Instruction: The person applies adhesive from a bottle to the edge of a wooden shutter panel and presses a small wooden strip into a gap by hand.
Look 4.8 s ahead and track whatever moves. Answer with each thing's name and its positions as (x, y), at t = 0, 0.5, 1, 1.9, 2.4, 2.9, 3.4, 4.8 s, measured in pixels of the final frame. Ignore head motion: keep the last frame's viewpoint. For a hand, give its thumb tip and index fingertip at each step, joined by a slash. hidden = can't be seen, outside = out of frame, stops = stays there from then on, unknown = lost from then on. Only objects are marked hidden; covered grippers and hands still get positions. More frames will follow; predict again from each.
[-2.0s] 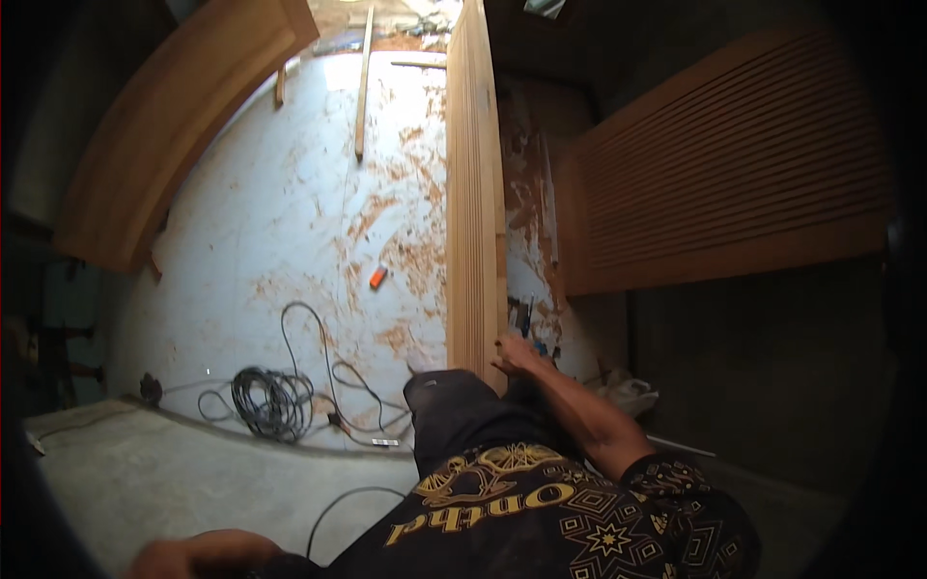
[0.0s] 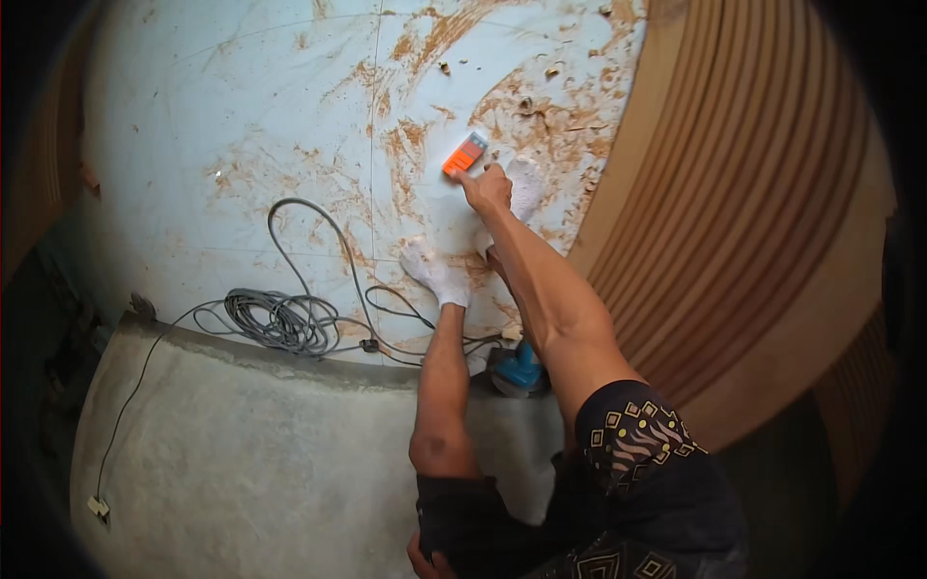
small orange cardboard box: (465, 155) (367, 412) hidden hidden hidden hidden hidden hidden
left hand: (442, 548)/(423, 533) (377, 540)/(324, 510) unknown
right hand: (460, 178)/(495, 171) (381, 436)/(381, 372) unknown

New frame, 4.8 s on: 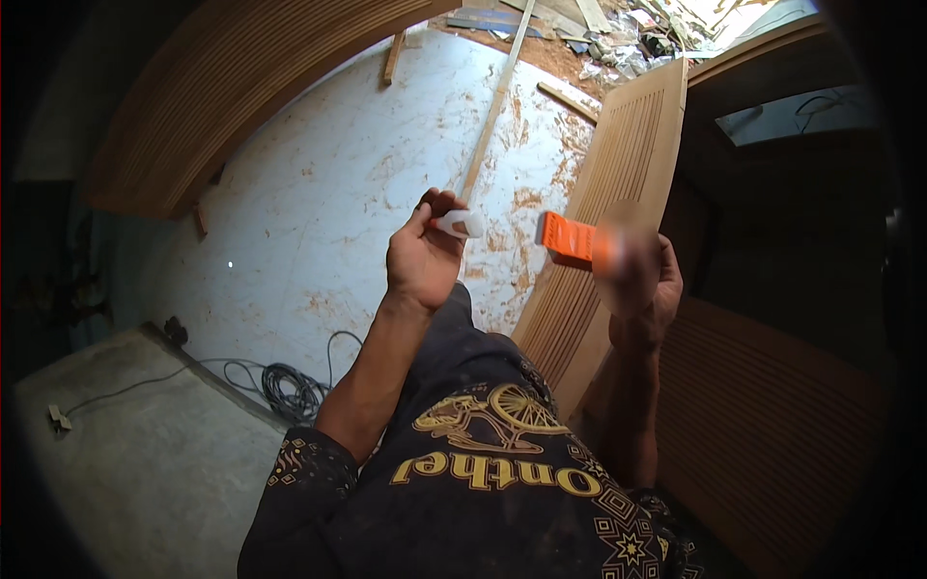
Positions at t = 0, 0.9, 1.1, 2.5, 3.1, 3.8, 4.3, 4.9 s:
small orange cardboard box: (577, 242) (560, 105) (602, 87) outside outside outside stops
white plastic glue bottle: (459, 224) (550, 65) (597, 50) hidden outside outside outside outside
small orange bottle cap: hidden (549, 49) (586, 38) hidden outside outside outside outside
left hand: (425, 209)/(437, 196) (549, 37)/(563, 28) (589, 27)/(591, 29) outside outside outside outside outside
right hand: (636, 239)/(631, 238) (572, 57)/(574, 55) (594, 43)/(595, 42) outside/(655, 2) outside outside outside outside

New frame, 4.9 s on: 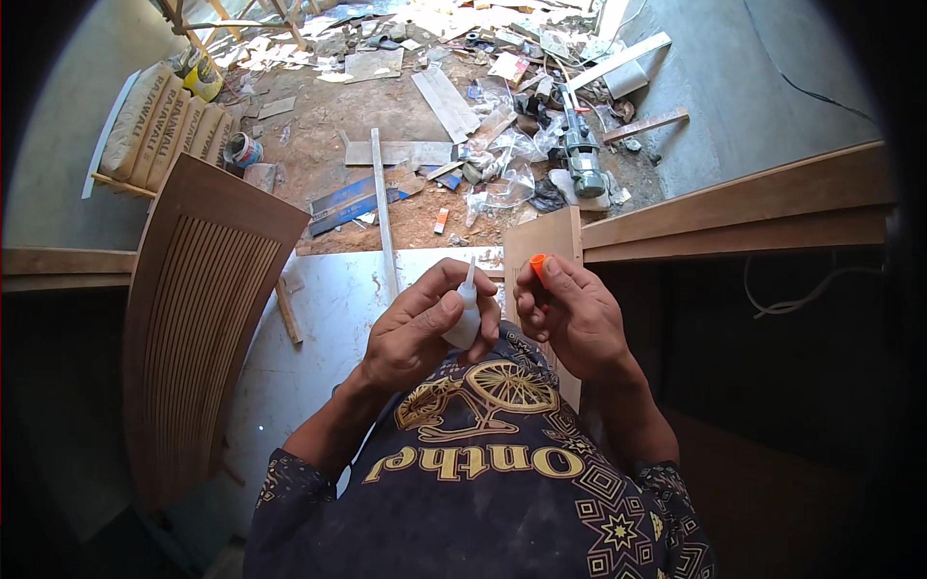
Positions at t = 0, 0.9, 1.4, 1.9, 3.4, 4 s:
white plastic glue bottle: (463, 314) (486, 325) (484, 337) (491, 341) hidden (479, 366)
small orange bottle cap: (537, 265) (553, 291) (572, 308) (536, 321) hidden (534, 336)
left hand: (449, 292)/(490, 288) (481, 314)/(506, 305) (502, 339)/(518, 323) (502, 346)/(520, 326) (514, 354)/(512, 348) (514, 343)/(517, 330)
right hand: (553, 255)/(522, 278) (547, 300)/(545, 260) (588, 309)/(569, 295) (549, 326)/(539, 305) (529, 345)/(541, 331) (538, 336)/(545, 313)

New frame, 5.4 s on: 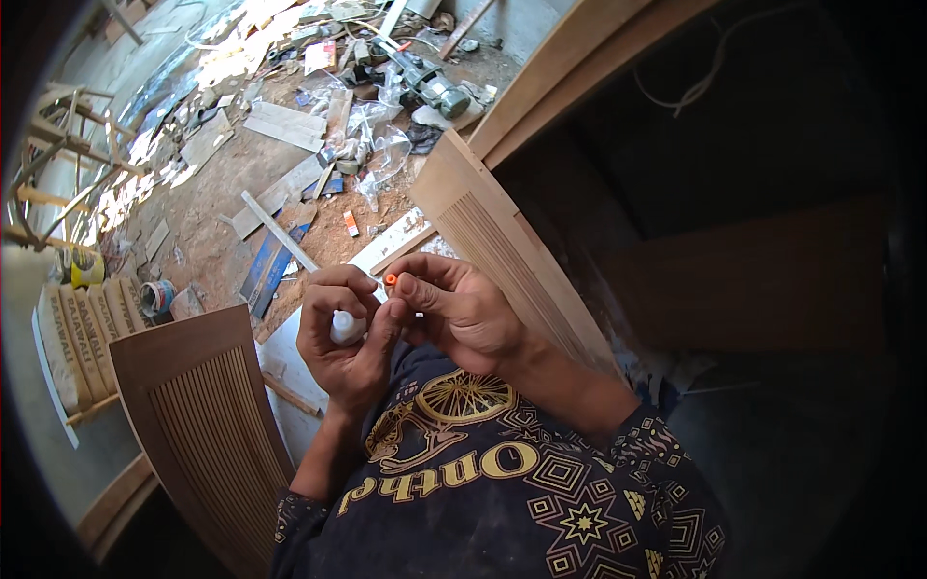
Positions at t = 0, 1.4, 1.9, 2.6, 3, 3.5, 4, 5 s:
white plastic glue bottle: (348, 323) (434, 237) (489, 274) (548, 301) (562, 286) (563, 278) stops
small orange bottle cap: (391, 281) hidden (465, 288) (465, 288) hidden hidden hidden hidden
left hand: (396, 304)/(362, 311) (436, 243)/(436, 227) (488, 281)/(492, 270) (531, 238)/(537, 239) (533, 240)/(537, 238) (530, 242)/(536, 241) stops
right hand: (411, 279)/(394, 273) (440, 291)/(441, 291) (485, 281)/(486, 267) (550, 309)/(553, 296) (564, 292)/(571, 290) (565, 281)/(576, 281) stops

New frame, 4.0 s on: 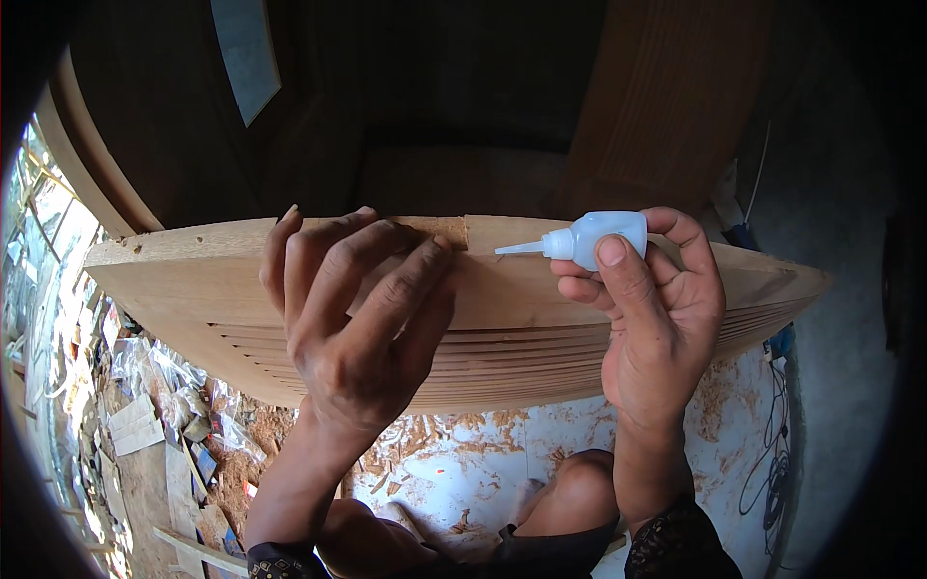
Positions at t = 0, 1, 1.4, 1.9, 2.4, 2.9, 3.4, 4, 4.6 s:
white plastic glue bottle: (598, 240) (602, 242) (630, 248) (580, 251) (603, 248) (624, 254) (622, 257) (612, 256) (624, 260)
small thin wooden strip: hidden (478, 255) (474, 257) (302, 328) (363, 330) (464, 256) (473, 258) (485, 260) (467, 258)
left hand: (437, 274)/(442, 247) (440, 276)/(451, 251) (426, 256)/(453, 234) (301, 340)/(285, 322) (323, 330)/(308, 312) (409, 254)/(436, 234) (410, 259)/(453, 238) (418, 273)/(467, 254) (423, 263)/(458, 240)
right hand: (620, 235)/(633, 210) (623, 236)/(631, 213) (654, 242)/(652, 218) (603, 248)/(615, 220) (623, 247)/(631, 228) (646, 251)/(652, 225) (644, 251)/(648, 226) (632, 252)/(641, 225) (645, 259)/(655, 225)

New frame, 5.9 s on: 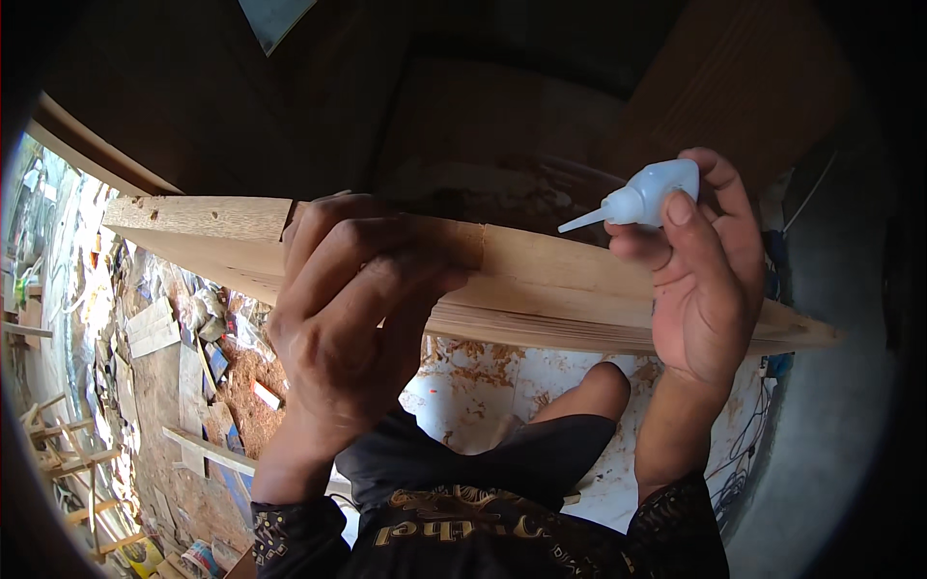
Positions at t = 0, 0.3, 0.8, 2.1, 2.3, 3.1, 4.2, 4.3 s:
white plastic glue bottle: (653, 194) (637, 195) (596, 209) (585, 212) (590, 216) (602, 218) (606, 229) (603, 228)
left hand: (442, 277)/(434, 264) (436, 286)/(440, 264) (445, 283)/(442, 270) (453, 280)/(448, 273) (454, 283)/(451, 273) (448, 280)/(452, 271) (451, 285)/(444, 262) (453, 284)/(443, 263)
right hand: (686, 189)/(677, 146) (659, 189)/(658, 148) (614, 206)/(620, 156) (598, 213)/(607, 164) (603, 213)/(610, 165) (611, 215)/(620, 173) (616, 235)/(640, 181) (612, 235)/(637, 183)

